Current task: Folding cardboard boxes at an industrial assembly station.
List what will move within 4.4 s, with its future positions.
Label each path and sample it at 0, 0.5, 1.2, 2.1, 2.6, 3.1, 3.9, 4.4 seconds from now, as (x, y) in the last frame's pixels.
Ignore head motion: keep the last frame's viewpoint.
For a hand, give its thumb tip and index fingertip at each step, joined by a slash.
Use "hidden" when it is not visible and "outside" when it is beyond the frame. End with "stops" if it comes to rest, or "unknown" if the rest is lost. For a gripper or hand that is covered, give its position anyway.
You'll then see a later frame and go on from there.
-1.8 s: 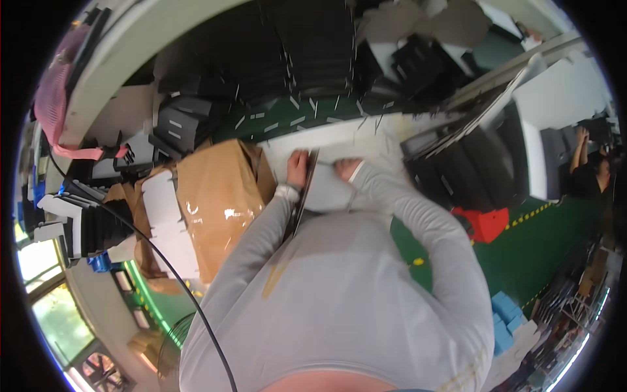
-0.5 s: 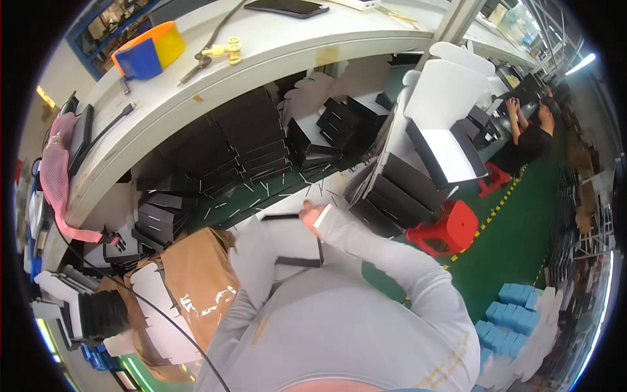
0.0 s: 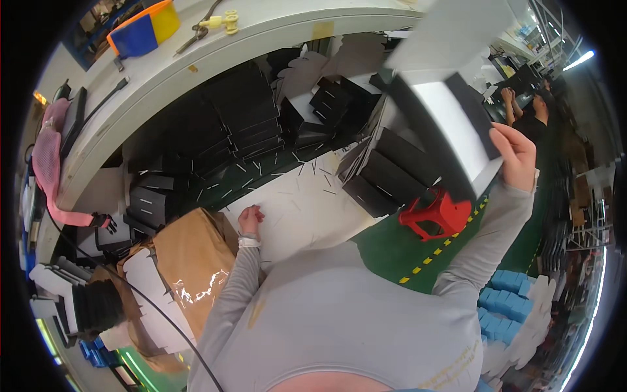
black and white cardboard box: (446, 118) (450, 81) stops
black and white cardboard box: (157, 299) (157, 299) (155, 307) (271, 211) (296, 199) (300, 204) (297, 212) (303, 212)
left hand: (253, 205)/(259, 208) (255, 208)/(259, 209) (167, 280)/(149, 287) (301, 242)/(294, 219) (291, 226)/(290, 208) (301, 232)/(304, 214) (284, 225)/(262, 219) (281, 211)/(274, 207)
right hand: (496, 133)/(493, 123) (500, 131)/(504, 128) (330, 230)/(327, 226) (319, 227)/(298, 210) (319, 212)/(318, 205) (321, 184)/(319, 176) (307, 174)/(310, 174) (318, 169)/(312, 177)

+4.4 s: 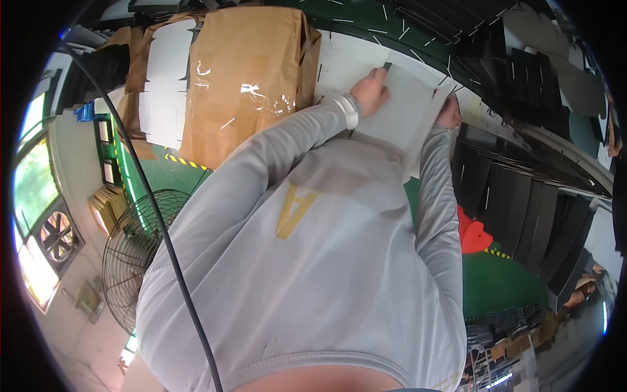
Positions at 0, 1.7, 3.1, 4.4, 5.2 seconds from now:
black and white cardboard box: (404, 113) (397, 119) (391, 109) (383, 106) (394, 112)
left hand: (384, 87)/(382, 77) (390, 86)/(389, 80) (397, 91)/(403, 84) (370, 74)/(367, 71) (402, 88)/(403, 85)
right hand: (454, 95)/(441, 93) (461, 79)/(431, 70) (436, 69)/(418, 75) stops

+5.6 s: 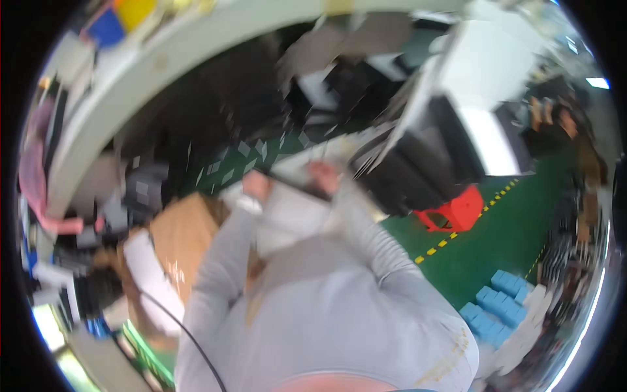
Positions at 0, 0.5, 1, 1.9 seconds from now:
black and white cardboard box: (292, 208) (287, 176) (292, 199) (297, 208)
left hand: (263, 177)/(259, 180) (266, 240)/(261, 245) (261, 167)/(265, 167) (272, 187)/(279, 189)
right hand: (309, 170)/(307, 166) (322, 188)/(334, 193) (318, 191)/(320, 173) (317, 191)/(310, 166)

